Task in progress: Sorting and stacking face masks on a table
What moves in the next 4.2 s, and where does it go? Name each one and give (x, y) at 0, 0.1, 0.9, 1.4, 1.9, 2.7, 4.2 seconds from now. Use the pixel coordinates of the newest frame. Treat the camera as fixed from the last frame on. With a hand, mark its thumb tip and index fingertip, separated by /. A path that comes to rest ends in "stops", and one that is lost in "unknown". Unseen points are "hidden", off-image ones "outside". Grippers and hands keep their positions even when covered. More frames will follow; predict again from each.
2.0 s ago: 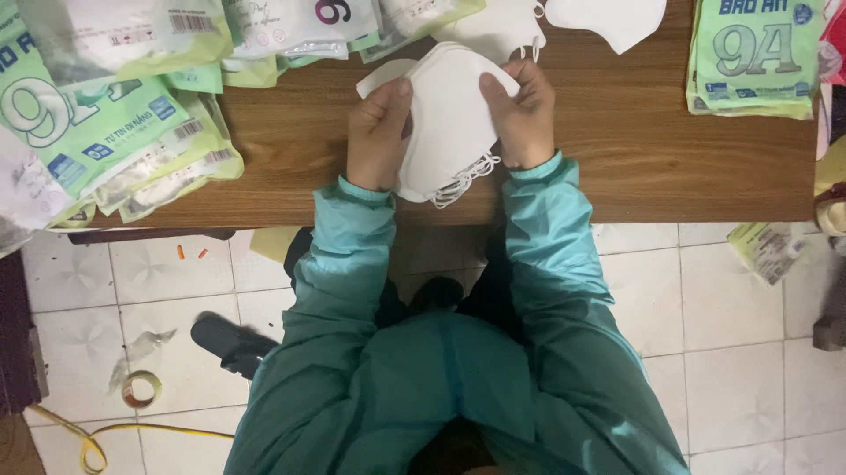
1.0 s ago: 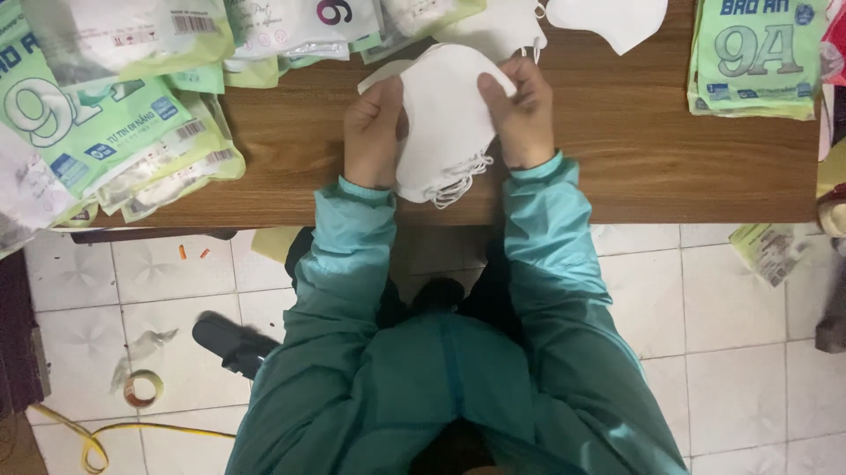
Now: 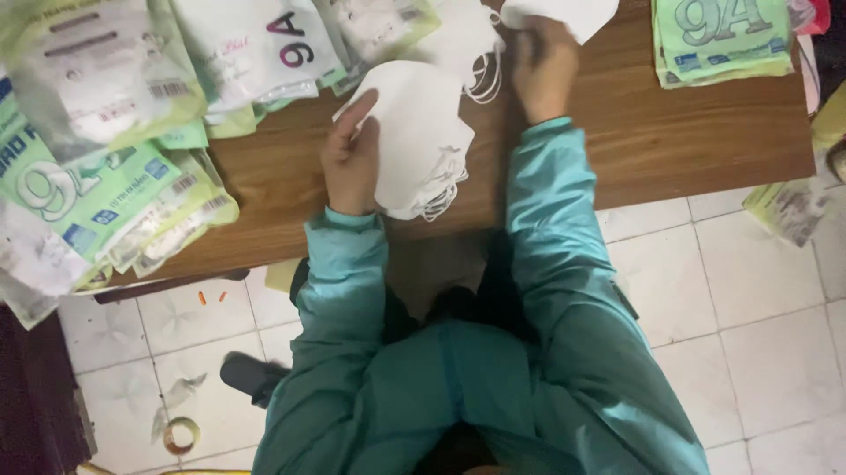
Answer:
stack of white face masks: (415, 135) (410, 132) (383, 148) (367, 164) (369, 155) (413, 164) (409, 164)
white folded face mask: (566, 13) outside (557, 30) (527, 104) (457, 153) (417, 176) (404, 174)
left hand: (370, 121)/(372, 98) (364, 118)/(359, 93) (337, 123)/(336, 101) (320, 135)/(316, 112) (335, 134)/(325, 112) (377, 130)/(400, 125) (384, 140)/(385, 156)
right hand: (526, 32)/(522, 22) (570, 18)/(558, 2) (574, 44)/(644, 10) (554, 114)/(585, 87) (530, 96)/(535, 93) (442, 123)/(451, 121) (431, 120)/(433, 116)

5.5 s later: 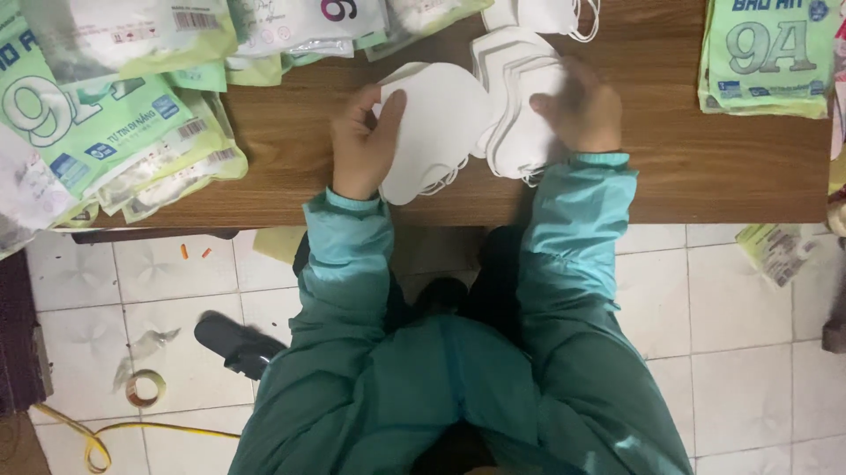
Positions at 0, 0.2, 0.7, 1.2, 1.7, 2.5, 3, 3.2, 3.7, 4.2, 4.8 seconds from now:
stack of white face masks: (432, 128) (432, 130) (428, 129) (417, 123) (417, 147) (434, 146) (426, 120) stops
white folded face mask: (531, 129) (530, 129) (530, 128) (535, 116) (453, 149) (442, 148) (428, 120) stops
white folded face mask: hidden hidden hidden hidden hidden hidden (537, 123) (537, 123) (537, 123) (530, 124) (515, 131)
left hand: (396, 95)/(404, 104) (397, 95)/(399, 108) (394, 98)/(392, 108) (380, 99)/(390, 95) (420, 120)/(433, 114) (437, 125)/(453, 117) (396, 103)/(412, 83) (393, 102)/(407, 81) (396, 105)/(390, 68) (393, 107)/(410, 93) (395, 108)/(406, 89)
right hand: (535, 98)/(564, 58) (531, 97)/(559, 65) (543, 97)/(556, 83) (567, 100)/(592, 75) (476, 114)/(487, 112) (456, 112)/(473, 107) (558, 104)/(565, 68) (552, 106)/(572, 59) (569, 97)/(577, 61) (550, 102)/(552, 66) (540, 114)/(561, 98)

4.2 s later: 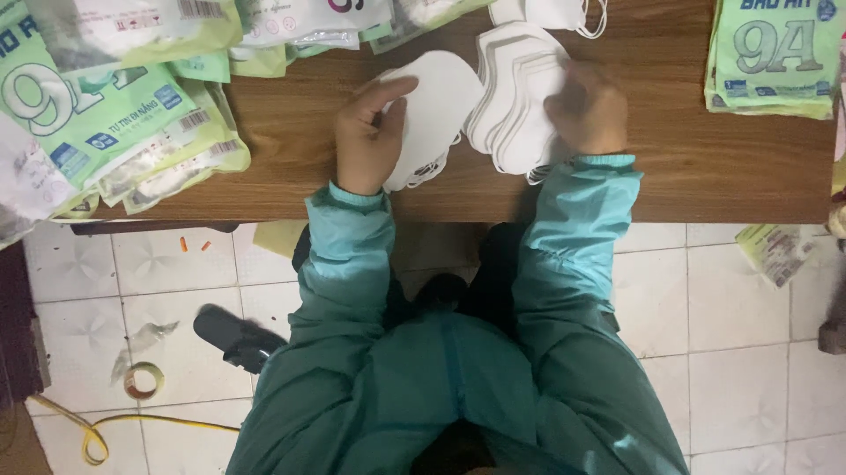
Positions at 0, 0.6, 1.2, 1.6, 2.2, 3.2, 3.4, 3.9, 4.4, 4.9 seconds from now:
stack of white face masks: (428, 115) (427, 110) (426, 129) (436, 125) (435, 120) (429, 123) (430, 120) (439, 132) (431, 123) (434, 132)
white folded face mask: (535, 119) (520, 126) (472, 145) (448, 171) (436, 125) (429, 125) (430, 123) hidden hidden hidden
white folded face mask: hidden hidden (566, 91) (566, 91) (566, 91) (497, 152) (491, 208) (447, 146) (432, 129) (436, 138)
white folded face mask: hidden hidden hidden hidden hidden (563, 81) (563, 81) (563, 81) (563, 81) (534, 117)
left hand: (398, 99)/(415, 84) (400, 99)/(411, 81) (427, 107)/(437, 99) (411, 98)/(440, 108) (403, 96)/(410, 108) (409, 98)/(410, 115) (407, 96)/(408, 116) (424, 112)/(426, 125) (403, 98)/(408, 101) (410, 103)/(410, 127)
right hand: (556, 96)/(559, 59) (546, 108)/(569, 92) (472, 141)/(486, 107) (463, 139)/(475, 122) (549, 98)/(558, 49) (504, 127)/(515, 119) (500, 154)/(501, 136) (460, 109)/(471, 107) (563, 90)/(569, 86) (544, 96)/(574, 48)

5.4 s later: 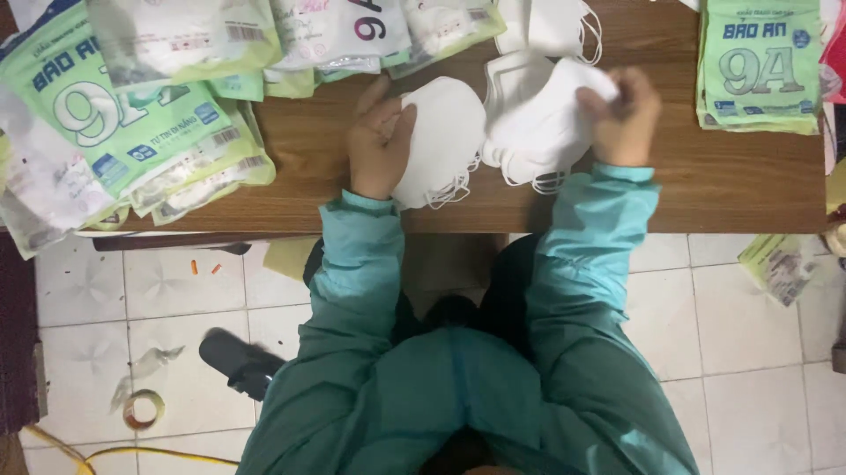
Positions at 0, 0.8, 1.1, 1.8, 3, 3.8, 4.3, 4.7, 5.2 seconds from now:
stack of white face masks: (439, 140) (454, 164) (464, 157) (422, 153) (439, 167) (445, 157) (448, 154) (438, 152) (444, 156)
white folded face mask: (550, 116) (467, 190) (510, 187) (447, 177) hidden hidden hidden hidden hidden
white folded face mask: hidden hidden hidden (530, 133) (452, 169) (446, 160) (449, 156) (438, 153) hidden
white folded face mask: hidden hidden hidden hidden hidden (545, 130) (555, 125) (507, 171) (449, 163)
left hand: (408, 111)/(408, 97) (445, 130)/(454, 121) (424, 130)/(431, 124) (363, 131)/(365, 145) (428, 141)/(437, 131) (426, 135)/(430, 126) (422, 129)/(421, 139) (420, 129)/(424, 121) (432, 136)/(435, 120)
right hand: (579, 90)/(602, 80) (470, 130)/(477, 123) (550, 107)/(544, 100) (539, 121)/(558, 87) (468, 136)/(481, 127) (563, 122)/(571, 76) (575, 113)/(597, 100) (523, 147)/(543, 122) (463, 140)/(474, 134)

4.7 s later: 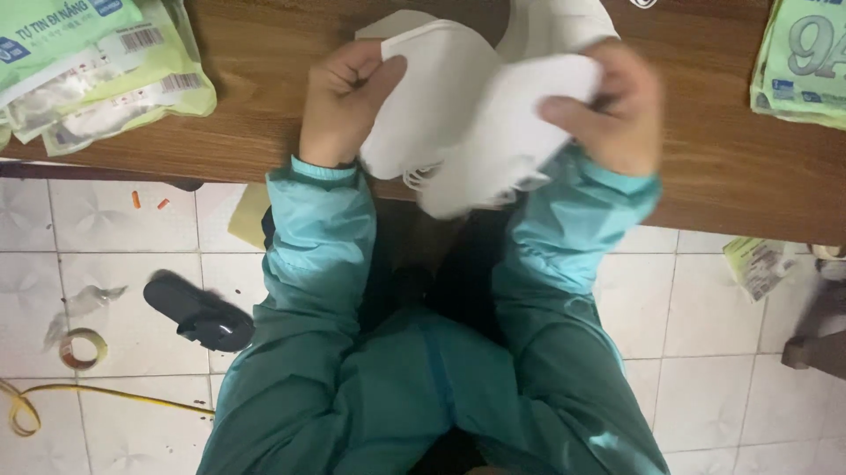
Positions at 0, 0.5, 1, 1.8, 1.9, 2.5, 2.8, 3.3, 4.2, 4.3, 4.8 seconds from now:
stack of white face masks: (423, 98) (429, 104) (437, 95) (440, 80) (440, 83) (424, 88) (441, 101) (438, 100) (443, 94) (447, 91) (428, 98)
white folded face mask: (509, 135) (436, 115) (439, 99) (441, 86) (441, 88) (424, 91) hidden hidden hidden hidden hidden
white folded face mask: hidden (582, 74) (582, 74) (580, 81) (579, 82) (510, 122) (451, 113) (443, 107) (446, 100) (449, 97) (424, 101)
white folded face mask: hidden hidden hidden hidden hidden hidden (583, 62) (583, 62) (613, 70) (627, 66) (518, 80)
left hand: (402, 63)/(408, 51) (417, 75)/(423, 52) (407, 59)/(415, 39) (411, 46)/outside (410, 50)/outside (412, 50)/(428, 39) (428, 56)/(430, 68) (416, 50)/(424, 53) (410, 40)/(423, 23) stops
right hand: (534, 105)/(566, 74) (458, 86)/(474, 79) (579, 68)/outside (629, 61)/(632, 34) (623, 58)/(633, 35) (541, 49)/(561, 44) (485, 49)/(497, 46) (576, 52)/(614, 2) (658, 73)/(681, 31) (666, 61)/(700, 26) (551, 46)/(559, 31)

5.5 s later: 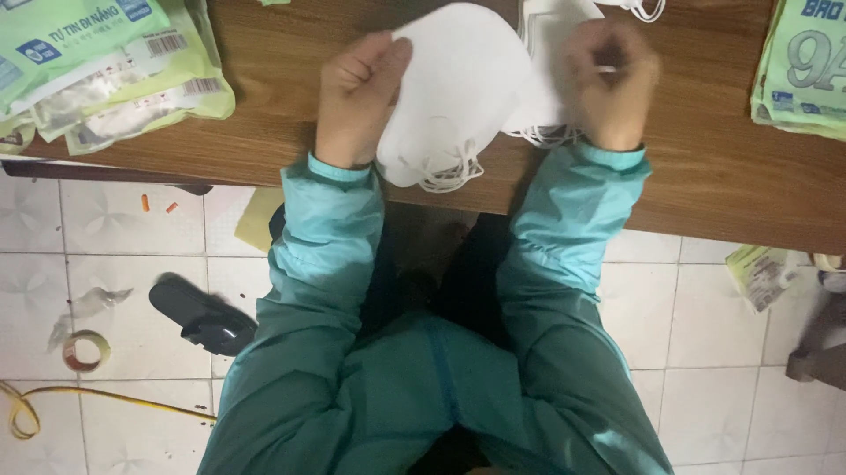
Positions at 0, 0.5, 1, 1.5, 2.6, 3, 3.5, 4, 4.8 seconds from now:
stack of white face masks: (452, 95) (450, 99) (449, 101) (447, 101) (439, 106) stops
white folded face mask: (558, 73) (558, 73) (558, 73) (565, 72) (489, 89) (453, 103) (447, 105) stops
left hand: (407, 46)/(422, 52) (411, 48)/(424, 35) (412, 50)/(428, 36) (413, 50)/(429, 36) (418, 54)/(433, 46) (425, 61)/(438, 51) (419, 56)/(433, 63) (420, 57)/(418, 79) (420, 57)/(429, 62)
right hand: (579, 48)/(577, 46) (572, 66)/(603, 34) (577, 66)/(603, 22) (586, 68)/(610, 24) (553, 39)/(562, 42) (504, 49)/(512, 55) (575, 64)/(608, 27) (580, 63)/(605, 35) (594, 70)/(610, 61)

